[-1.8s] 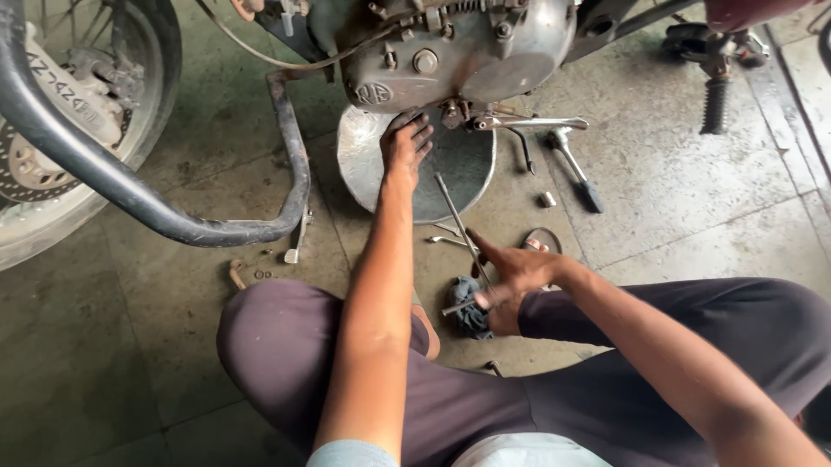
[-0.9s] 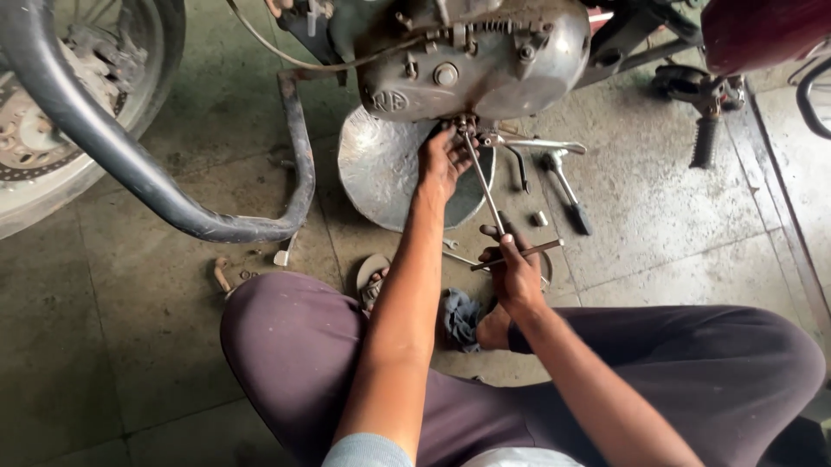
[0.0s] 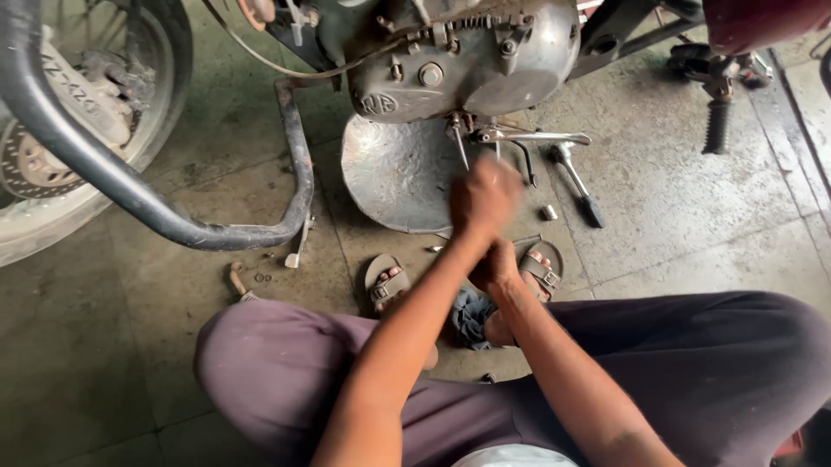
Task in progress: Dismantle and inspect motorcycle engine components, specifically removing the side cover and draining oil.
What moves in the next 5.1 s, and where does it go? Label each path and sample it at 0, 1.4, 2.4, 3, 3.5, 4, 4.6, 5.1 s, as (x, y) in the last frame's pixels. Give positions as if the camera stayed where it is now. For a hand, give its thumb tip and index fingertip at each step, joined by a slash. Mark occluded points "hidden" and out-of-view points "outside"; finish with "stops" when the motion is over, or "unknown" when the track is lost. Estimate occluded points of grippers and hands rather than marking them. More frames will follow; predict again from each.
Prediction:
T-handle socket wrench: (465, 162) (456, 196) (455, 192) (456, 196) (456, 200) (465, 201) (509, 219) (532, 198)
left hand: (496, 175)/(482, 168) (457, 181)/(460, 165) (458, 168)/(448, 146) (464, 175)/(455, 160) (459, 154)/(452, 136) (453, 133)/(453, 123) (443, 125)/(452, 122) (470, 121)/(478, 117)
right hand: (475, 224)/(469, 229) (463, 230)/(454, 227) (455, 223)/(444, 223) (446, 230)/(451, 233) (445, 231)/(448, 230) (451, 228)/(459, 242) (525, 266)/(519, 238) (545, 242)/(542, 222)

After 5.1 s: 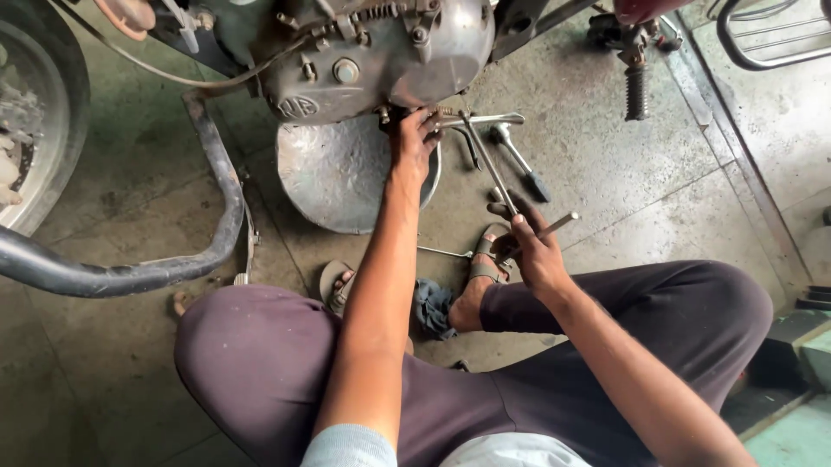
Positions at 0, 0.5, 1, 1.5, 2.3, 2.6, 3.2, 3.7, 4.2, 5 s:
T-handle socket wrench: (495, 175) (454, 161) (448, 143) (464, 157) (446, 168) (443, 169) (436, 171) (446, 168) stops
left hand: (422, 108)/(429, 103) (431, 106)/(434, 94) (458, 128)/(450, 119) (540, 206)/(511, 223) (456, 152)/(452, 159) (456, 153)/(458, 152) (443, 143)/(445, 143) (457, 142)/(446, 151) (440, 139)/(445, 139) (455, 143)/(447, 145)
right hand: (514, 217)/(507, 198) (473, 200)/(465, 181) (464, 202)/(444, 201) (421, 230)/(428, 203) (450, 205)/(457, 212) (454, 204)/(449, 209) (434, 209)/(449, 206) (445, 209)/(457, 209) (448, 208)/(447, 213) (439, 213)/(452, 214)

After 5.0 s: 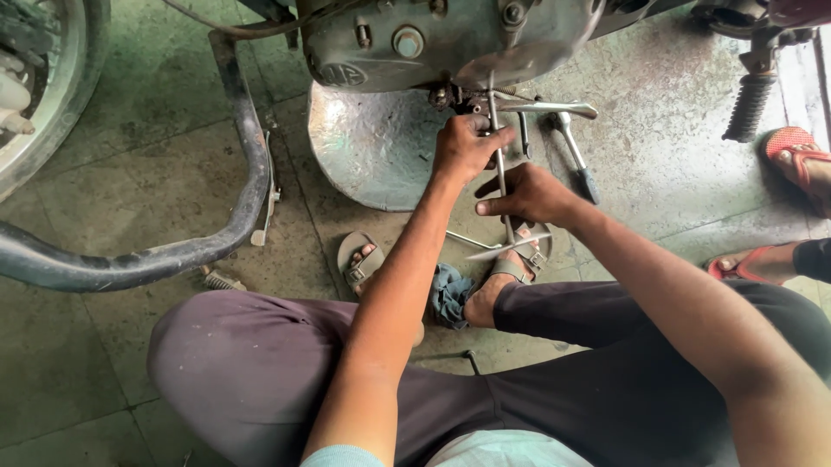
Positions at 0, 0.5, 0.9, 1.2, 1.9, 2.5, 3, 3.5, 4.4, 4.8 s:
T-handle socket wrench: (501, 171) (491, 172) (483, 172) (483, 173) (494, 180) (569, 215) (539, 217) stops
left hand: (509, 131)/(498, 132) (494, 127)/(494, 126) (485, 117)/(492, 111) (497, 116)/(497, 108) (492, 99)/(496, 94) (477, 88)/(476, 86) (450, 138)/(457, 138) (403, 86)/(417, 93) (425, 80)/(435, 88) (428, 122)/(435, 137)
right hand: (478, 211)/(491, 211) (481, 213)/(490, 214) (481, 211)/(475, 209) (480, 206)/(480, 192) (474, 213)/(493, 215) (576, 230)/(580, 228) (542, 54)/(523, 67) (595, 54)/(572, 68) (595, 16)/(582, 36) (595, 23)/(595, 28)

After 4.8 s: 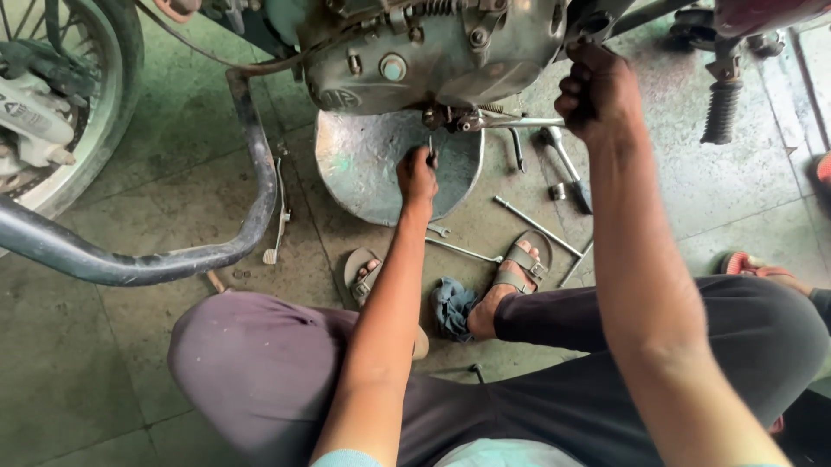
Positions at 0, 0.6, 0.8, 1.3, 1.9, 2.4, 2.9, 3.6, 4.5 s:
bunch of steel bolts: (431, 148) (390, 165) (390, 154) (392, 126) hidden hidden (346, 122) (337, 158) (317, 119)
left hand: (426, 145)/(433, 158) (385, 156)/(393, 155) (381, 119)/(393, 125) (388, 127)/(394, 133) (333, 121)/(354, 126) (338, 120)/(350, 129) (339, 125)/(353, 136) (335, 159)/(346, 154) (329, 99)/(322, 94)
right hand: (571, 48)/(572, 53) (565, 50)/(576, 42) (577, 45)/(598, 45) (565, 60)/(572, 57) (569, 61)/(567, 64) (570, 53)/(571, 64) (582, 64)/(578, 71) (576, 9)/(593, 9) (573, 21)/(575, 15)

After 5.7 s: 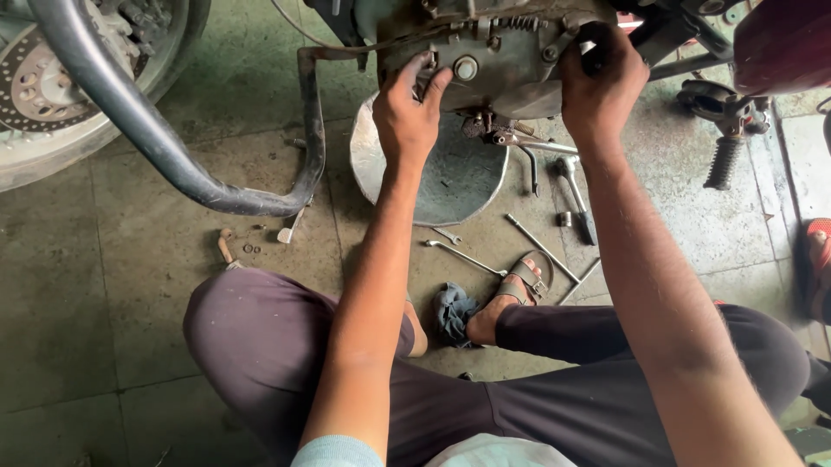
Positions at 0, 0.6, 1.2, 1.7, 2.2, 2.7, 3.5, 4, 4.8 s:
T-handle socket wrench: (544, 249) (544, 249) (544, 249) (544, 249) (537, 253) (550, 256) (622, 235) (620, 182) (625, 173)
bunch of steel bolts: (422, 82) (409, 96) (472, 80) (480, 69) (475, 79) (496, 165) (515, 236) stops
bunch of steel bolts: hidden hidden hidden (629, 123) (561, 198) (526, 237) stops
left hand: (439, 69)/(425, 63) (416, 97)/(416, 93) (495, 58)/(475, 52) (487, 43)/(470, 44) (491, 51)/(477, 42) (499, 177)/(492, 196) (552, 236)/(540, 256) (622, 134)/(615, 166) (623, 159)/(626, 193)
right hand: (573, 48)/(578, 34) (571, 60)/(573, 36) (571, 45)/(576, 26) (636, 98)/(616, 113) (520, 251)/(520, 256) (522, 252)/(529, 231) (643, 244)/(637, 247) (629, 260)/(607, 242) (618, 294)/(706, 268)

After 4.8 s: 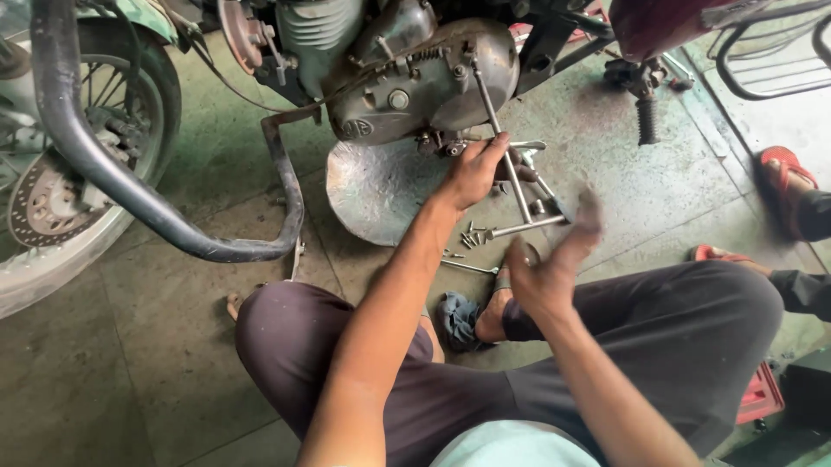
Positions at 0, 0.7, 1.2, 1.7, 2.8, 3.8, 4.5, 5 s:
T-handle socket wrench: (503, 145) (499, 151) (490, 161) (451, 162) (444, 159) (454, 153) (431, 165) (396, 160)
left hand: (505, 137)/(521, 164) (503, 116)/(514, 119) (493, 135)/(501, 135) (454, 130)/(458, 131) (457, 139)/(466, 156) (455, 140)/(474, 157) (445, 145)/(442, 142) (417, 144)/(412, 157)
right hand: (526, 245)/(588, 201) (524, 313)/(521, 298) (512, 279)/(542, 243) (484, 236)/(472, 231) (469, 230)/(472, 204) (481, 300)/(464, 276) (540, 196)/(539, 190) (462, 72)/(464, 51)

